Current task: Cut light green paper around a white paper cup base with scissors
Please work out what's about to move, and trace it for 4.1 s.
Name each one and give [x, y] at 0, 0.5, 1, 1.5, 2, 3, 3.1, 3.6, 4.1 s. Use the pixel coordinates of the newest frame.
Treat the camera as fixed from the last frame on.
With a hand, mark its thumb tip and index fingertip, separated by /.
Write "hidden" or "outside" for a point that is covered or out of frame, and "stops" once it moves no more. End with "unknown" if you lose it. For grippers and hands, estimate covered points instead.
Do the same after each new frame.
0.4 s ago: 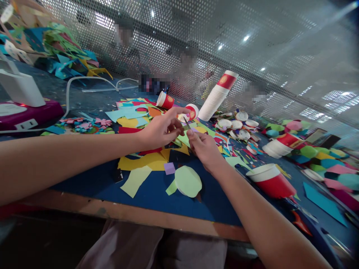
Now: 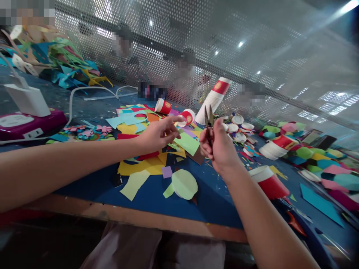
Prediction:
small dark thread-snip scissors: [210, 126] [208, 154] [223, 165] [227, 168] [236, 168] [231, 150] [233, 148] [227, 149] [229, 148]
small light green paper piece: [179, 141] [181, 159] [181, 159] [182, 159] [221, 138] [224, 123] [224, 121] [225, 125] [225, 130]
left hand: [177, 134]/[182, 122] [182, 142]/[177, 145] [177, 161]/[176, 157] [178, 161]/[177, 159] [215, 140]/[219, 141] [223, 123]/[216, 125] [224, 121]/[217, 123] [230, 127]/[220, 132] [231, 132]/[218, 135]
right hand: [211, 115]/[202, 140] [209, 155]/[210, 161] [229, 166]/[221, 170] [235, 170]/[225, 174] [242, 170]/[223, 173] [235, 147]/[224, 165] [236, 146]/[223, 161] [231, 151]/[222, 167] [230, 148]/[220, 166]

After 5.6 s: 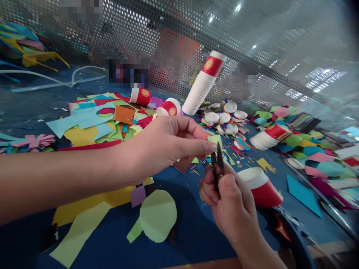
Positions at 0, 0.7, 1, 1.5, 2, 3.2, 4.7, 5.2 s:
left hand: [217, 150]/[201, 145] [212, 153]/[204, 148] [212, 152]/[204, 148] [215, 148]/[205, 148] [217, 148]/[206, 151] [216, 152]/[205, 154] [209, 148]/[202, 155] [209, 147]/[202, 153]

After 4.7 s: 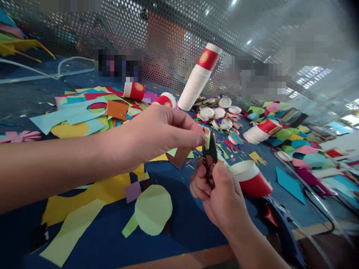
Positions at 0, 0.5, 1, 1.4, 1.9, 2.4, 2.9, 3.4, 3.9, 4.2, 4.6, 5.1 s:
small dark thread-snip scissors: [210, 155] [209, 155] [208, 156] [208, 155] [209, 156] [209, 156] [209, 156] [216, 159] [242, 167] [244, 168] [243, 167] [237, 168]
small light green paper piece: [207, 140] [207, 140] [206, 140] [207, 139] [208, 140] [208, 139] [210, 139] [211, 137] [177, 176] [174, 173] stops
left hand: [203, 141]/[196, 148] [203, 140]/[196, 146] [202, 140]/[195, 146] [202, 137]/[195, 145] [201, 137]/[194, 146] [203, 136]/[195, 145] [200, 135]/[195, 146] [199, 135]/[194, 145] [172, 174]/[171, 174] [169, 172]/[168, 171] [141, 142]/[143, 140] [160, 145]/[160, 142]
right hand: [214, 156]/[200, 178] [212, 155]/[199, 177] [214, 155]/[199, 178] [212, 155]/[198, 178] [212, 155]/[200, 178] [209, 156]/[200, 178] [209, 156]/[200, 178] [225, 155]/[202, 178] [258, 159]/[219, 178] [261, 159]/[220, 177] [255, 159]/[220, 175] [249, 164]/[216, 176]

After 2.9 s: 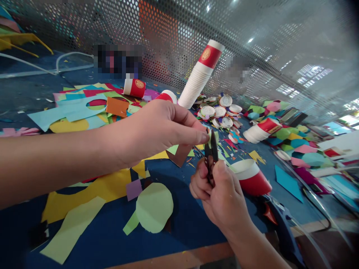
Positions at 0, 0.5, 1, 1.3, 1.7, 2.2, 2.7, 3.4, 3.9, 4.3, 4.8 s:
small dark thread-snip scissors: [211, 155] [218, 157] [244, 166] [246, 166] [245, 166] [239, 166] [231, 162] [226, 166] [219, 165] [215, 166] [212, 166]
small light green paper piece: [212, 137] [214, 135] [178, 174] [175, 172] stops
left hand: [202, 133]/[197, 144] [202, 133]/[196, 143] [173, 172]/[172, 172] [169, 170]/[168, 169] [142, 140]/[144, 138] [160, 143]/[161, 140] [166, 144]/[163, 140] [174, 143]/[176, 140] [206, 141]/[201, 136] [207, 140]/[202, 135] [209, 148]/[202, 136]
right hand: [211, 154]/[202, 176] [228, 153]/[204, 176] [261, 158]/[221, 176] [265, 157]/[222, 175] [258, 157]/[221, 173] [251, 162]/[218, 175] [239, 161]/[211, 175] [231, 162]/[208, 176] [225, 159]/[203, 172] [221, 163]/[198, 176] [215, 162]/[198, 181]

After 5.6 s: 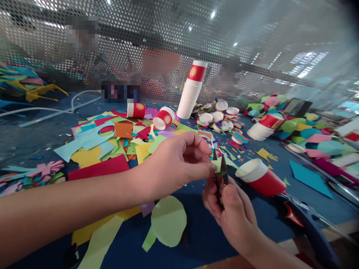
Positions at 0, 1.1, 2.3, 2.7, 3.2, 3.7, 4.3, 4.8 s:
small dark thread-snip scissors: [221, 178] [220, 175] [217, 174] [216, 174] [215, 173] stops
small light green paper piece: [217, 164] [215, 164] [210, 158] [210, 158] [211, 159] stops
left hand: [217, 171]/[207, 156] [212, 167]/[206, 155] [213, 161]/[203, 151] [212, 160]/[204, 150] [212, 160]/[204, 148] [212, 163]/[198, 153] [226, 170]/[200, 155] [212, 163]/[201, 154]
right hand: [224, 180]/[212, 199] [220, 177]/[213, 196] [218, 175]/[207, 193] [216, 175]/[211, 196] [217, 173]/[206, 191] [218, 174]/[210, 193] stops

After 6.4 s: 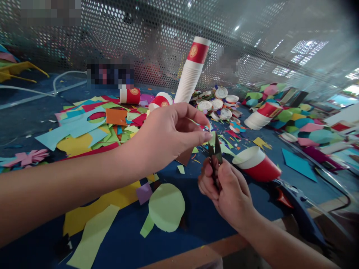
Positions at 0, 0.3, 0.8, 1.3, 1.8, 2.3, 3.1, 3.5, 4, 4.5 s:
small light green paper piece: [213, 139] [211, 143] [212, 145] [212, 146] [213, 147] [214, 146] [210, 147] [210, 145] [209, 144] [208, 137]
left hand: [211, 136]/[206, 129] [212, 138]/[200, 129] [213, 142]/[200, 133] [217, 145]/[201, 133] [226, 147]/[200, 134] [205, 151]/[206, 154] [204, 152]/[201, 156] [205, 150]/[200, 154] [205, 150]/[200, 155] [203, 143]/[197, 144]
right hand: [219, 157]/[208, 178] [220, 159]/[207, 179] [222, 156]/[207, 179] [218, 157]/[207, 179] [221, 157]/[208, 179] [224, 157]/[208, 179] [218, 157]/[209, 178] [216, 156]/[207, 178] [216, 156]/[208, 178] [218, 154]/[201, 175]

